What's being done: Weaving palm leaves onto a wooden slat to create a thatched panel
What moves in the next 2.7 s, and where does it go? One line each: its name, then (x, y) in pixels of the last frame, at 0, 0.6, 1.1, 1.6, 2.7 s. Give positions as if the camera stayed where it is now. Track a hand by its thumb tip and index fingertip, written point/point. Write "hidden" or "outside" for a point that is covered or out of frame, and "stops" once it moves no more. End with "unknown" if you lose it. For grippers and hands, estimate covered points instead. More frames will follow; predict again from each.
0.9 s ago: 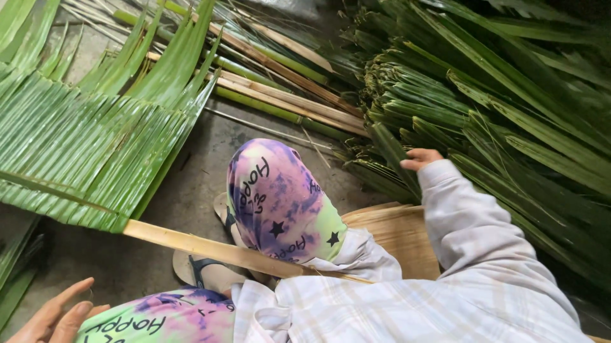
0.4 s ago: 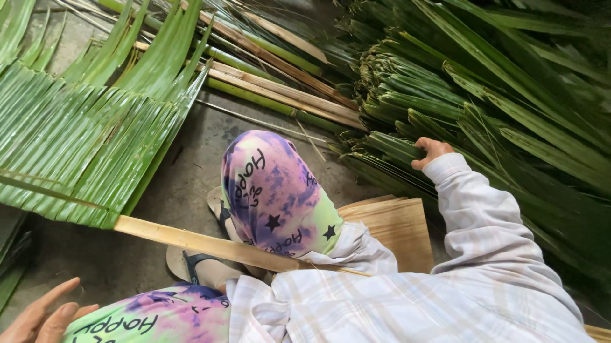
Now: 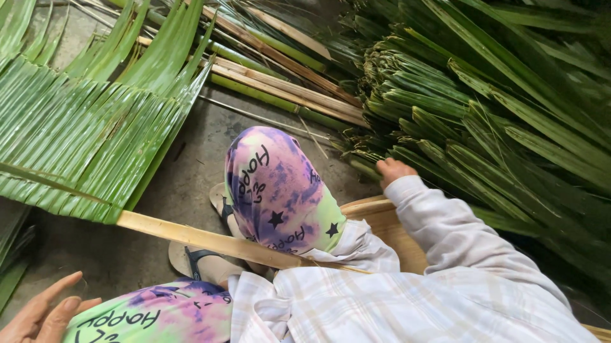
long green palm leaf: (477, 213) (464, 208) (383, 144) (424, 117) (405, 101)
left hand: (79, 295)/(79, 273) (68, 301)/(75, 276) (68, 304)/(73, 281) (68, 303)/(74, 279) (64, 298)/(70, 278)
right hand: (385, 179)/(383, 171) (379, 174)/(371, 157) (396, 147)/(395, 140) (421, 131)/(432, 123) (391, 124)/(402, 111)

